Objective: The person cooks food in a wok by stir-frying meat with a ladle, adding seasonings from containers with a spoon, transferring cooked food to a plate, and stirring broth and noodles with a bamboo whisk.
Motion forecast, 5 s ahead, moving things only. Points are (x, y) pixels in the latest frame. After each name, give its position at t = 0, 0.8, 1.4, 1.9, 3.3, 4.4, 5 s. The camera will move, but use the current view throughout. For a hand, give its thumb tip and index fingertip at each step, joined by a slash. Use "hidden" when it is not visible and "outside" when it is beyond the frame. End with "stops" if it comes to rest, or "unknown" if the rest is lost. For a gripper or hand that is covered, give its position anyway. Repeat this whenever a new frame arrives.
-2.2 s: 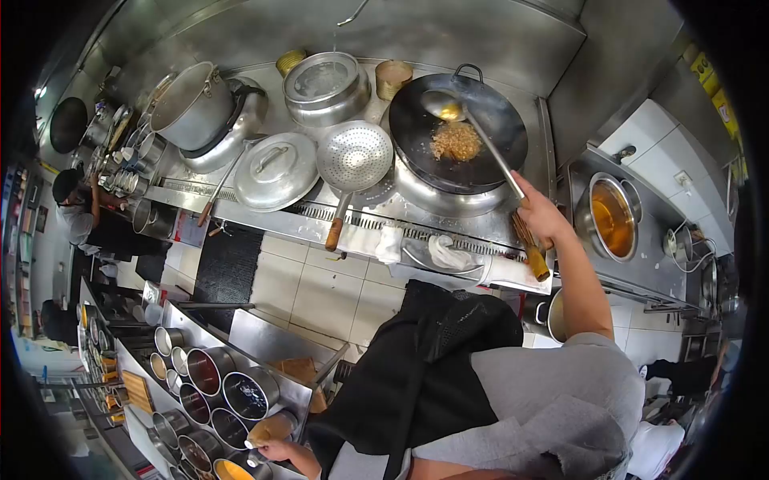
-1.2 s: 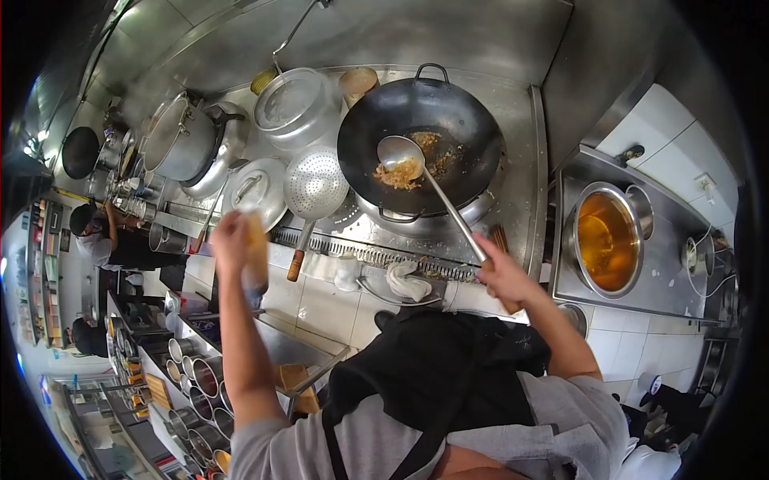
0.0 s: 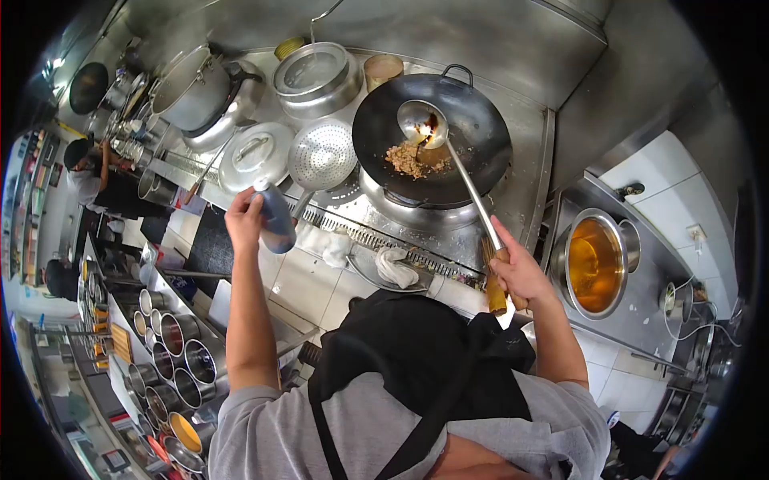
long steel ladle with wooden grip: (464, 175) (355, 103) (351, 74) hidden (483, 195) (468, 229) (466, 205)
brownish squeeze bottle: (275, 218) (199, 333) (222, 415) (211, 407) hidden hidden hidden
dark blue-grey squeeze bottle: (208, 413) (208, 413) (208, 413) (208, 413) (182, 254) (339, 128) (368, 140)
left hand: (259, 197)/(257, 188) (179, 338)/(174, 334) (201, 424)/(198, 422) (200, 416)/(196, 418) (184, 222)/(182, 224) (415, 145)/(414, 127) (390, 128)/(380, 120)
right hand: (493, 266)/(494, 222) (410, 172)/(400, 135) (347, 113)/(348, 100) (295, 103)/(298, 100) (490, 291)/(496, 264) (487, 302)/(486, 270) (485, 276)/(483, 243)

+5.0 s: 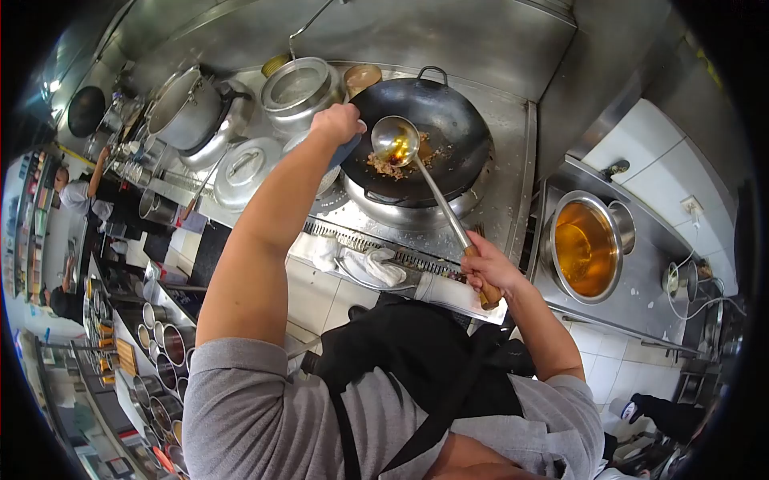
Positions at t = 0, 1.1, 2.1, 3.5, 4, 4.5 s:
long steel ladle with wooden grip: (437, 194) (424, 162) (449, 198) (437, 185) (463, 162) (425, 189)
dark blue-grey squeeze bottle: (344, 144) (208, 342) (320, 146) (308, 226) (224, 358) (206, 435)
left hand: (361, 130)/(352, 124) (176, 318)/(176, 318) (389, 139)/(384, 131) (303, 187)/(297, 193) (189, 339)/(191, 343) (176, 435)/(179, 439)
right hand: (462, 262)/(459, 232) (457, 228)/(458, 190) (476, 279)/(480, 236) (486, 269)/(482, 225) (476, 224)/(479, 187) (465, 250)/(460, 211)

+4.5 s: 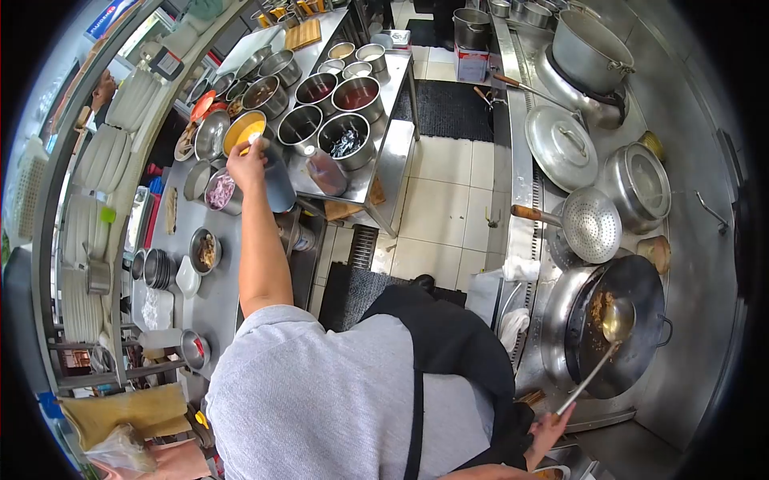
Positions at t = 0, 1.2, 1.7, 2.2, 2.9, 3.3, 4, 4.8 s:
long steel ladle with wooden grip: (594, 372) (594, 372) (607, 391) (605, 382) (599, 395) (601, 382) (602, 394) (607, 381)
dark blue-grey squeeze bottle: (275, 175) (291, 165) stops
large white towel: (492, 392) (492, 392) (476, 312) (472, 301) (466, 300) (468, 301) (461, 294) (456, 299)
left hand: (259, 137)/(253, 141) (372, 253)/(369, 245) (461, 307)/(457, 306) (436, 270)/(425, 263) (415, 282)/(412, 275) (448, 277)/(434, 268) (415, 265)/(412, 266) (411, 274)/(407, 274)
right hand: (546, 416)/(575, 403) (533, 436)/(564, 419) (553, 426)/(578, 424) (565, 400)/(587, 396) (554, 418)/(579, 411) (562, 410)/(582, 400) (559, 414)/(581, 410) (568, 401)/(589, 396)

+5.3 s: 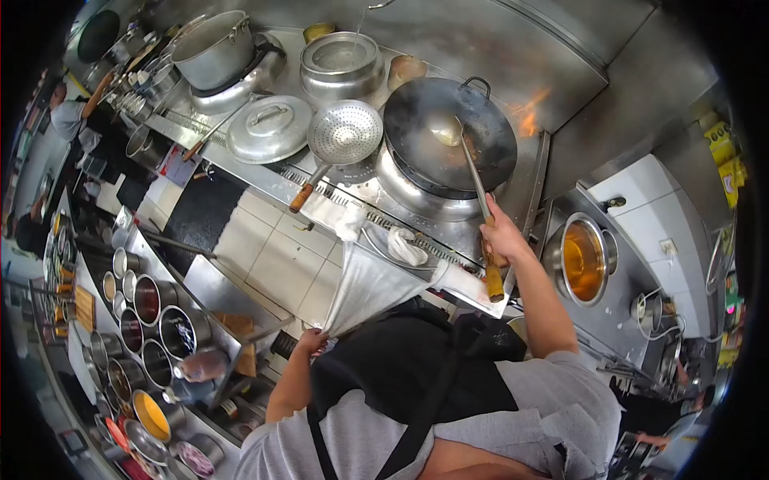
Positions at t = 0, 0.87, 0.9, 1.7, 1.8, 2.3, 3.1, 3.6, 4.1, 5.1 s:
long steel ladle with wooden grip: (472, 170) (470, 187) (469, 186) (476, 121) (439, 80) (346, 60) (408, 57) (288, 134) (186, 230) (164, 465)
large white towel: (370, 288) (382, 273) stops
left hand: (328, 334)/(326, 338) (288, 299)/(290, 298) (284, 296)/(286, 295) (266, 285)/(268, 282) (253, 296)/(256, 292) (276, 342)/(275, 340) (254, 303)/(253, 296) (227, 334)/(224, 322) (188, 409)/(176, 394) (193, 475)/outside
right hand: (483, 229)/(488, 196) (464, 235)/(479, 207) (465, 234)/(480, 207) (470, 193)/(482, 164) (435, 132)/(446, 109) (353, 61)/(355, 63) (419, 95)/(423, 74) (353, 143)/(337, 148) (250, 240)/(241, 228) (165, 438)/(157, 446)

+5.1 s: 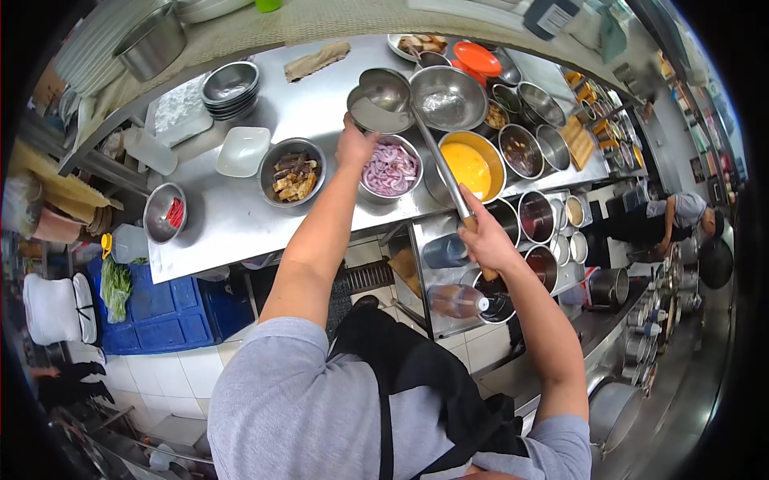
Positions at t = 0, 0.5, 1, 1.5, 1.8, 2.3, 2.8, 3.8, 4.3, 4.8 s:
long steel ladle with wooden grip: (436, 156) (427, 156) (429, 154) (431, 157) (476, 233) outside outside outside outside outside
small steel bowl for meat pieces: (292, 173) (292, 173) (292, 173) (292, 173) (290, 171) (290, 186) (423, 368) (457, 431) (453, 447) (455, 455)
left hand: (376, 132)/(345, 113) (375, 133)/(343, 112) (374, 133)/(343, 113) (269, 178)/(253, 169) (258, 193)/(261, 196) (295, 212)/(298, 207) (413, 382)/(415, 377) (474, 434)/(472, 436) (466, 455)/(465, 455) (463, 467)/(462, 465)
right hand: (463, 235)/(463, 189) (464, 236)/(461, 187) (472, 236)/(464, 189) (448, 238)/(452, 195) (498, 332)/(493, 280) outside outside outside outside outside

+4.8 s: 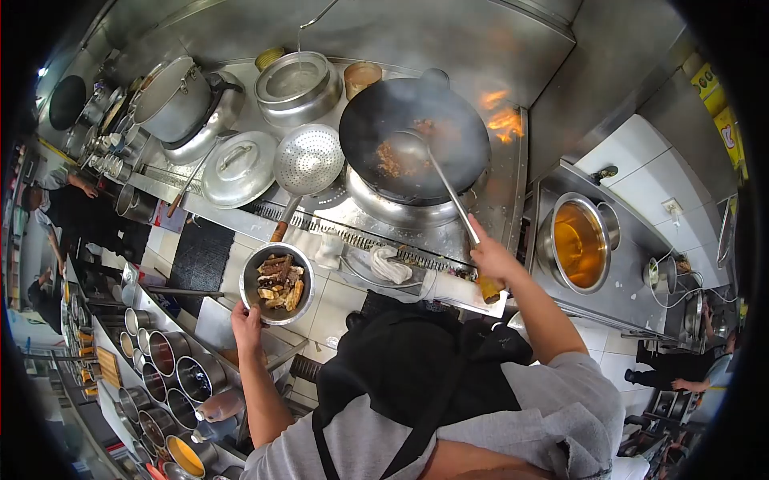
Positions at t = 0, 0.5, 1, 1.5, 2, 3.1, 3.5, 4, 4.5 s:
long steel ladle with wooden grip: (445, 182) (448, 173) (450, 182) (422, 183) (461, 184) (490, 197) (477, 132) (407, 166) (458, 173)
small steel bowl for meat pieces: (276, 283) (263, 277) (264, 245) (253, 235) (349, 136) (286, 151) (168, 438) outside outside
left hand: (256, 303)/(259, 299) (244, 295)/(246, 294) (242, 261)/(245, 258) (236, 261)/(236, 251) (330, 157)/(315, 120) (284, 186)/(257, 167) (194, 443)/(192, 456) outside (319, 267)/(294, 247)
right hand: (482, 245)/(478, 211) (457, 232)/(466, 199) (460, 253)/(472, 218) (470, 252)/(462, 215) (492, 259)/(491, 225) (524, 283)/(523, 252) (476, 210)/(474, 192) (429, 207)/(418, 203) (482, 260)/(480, 242)

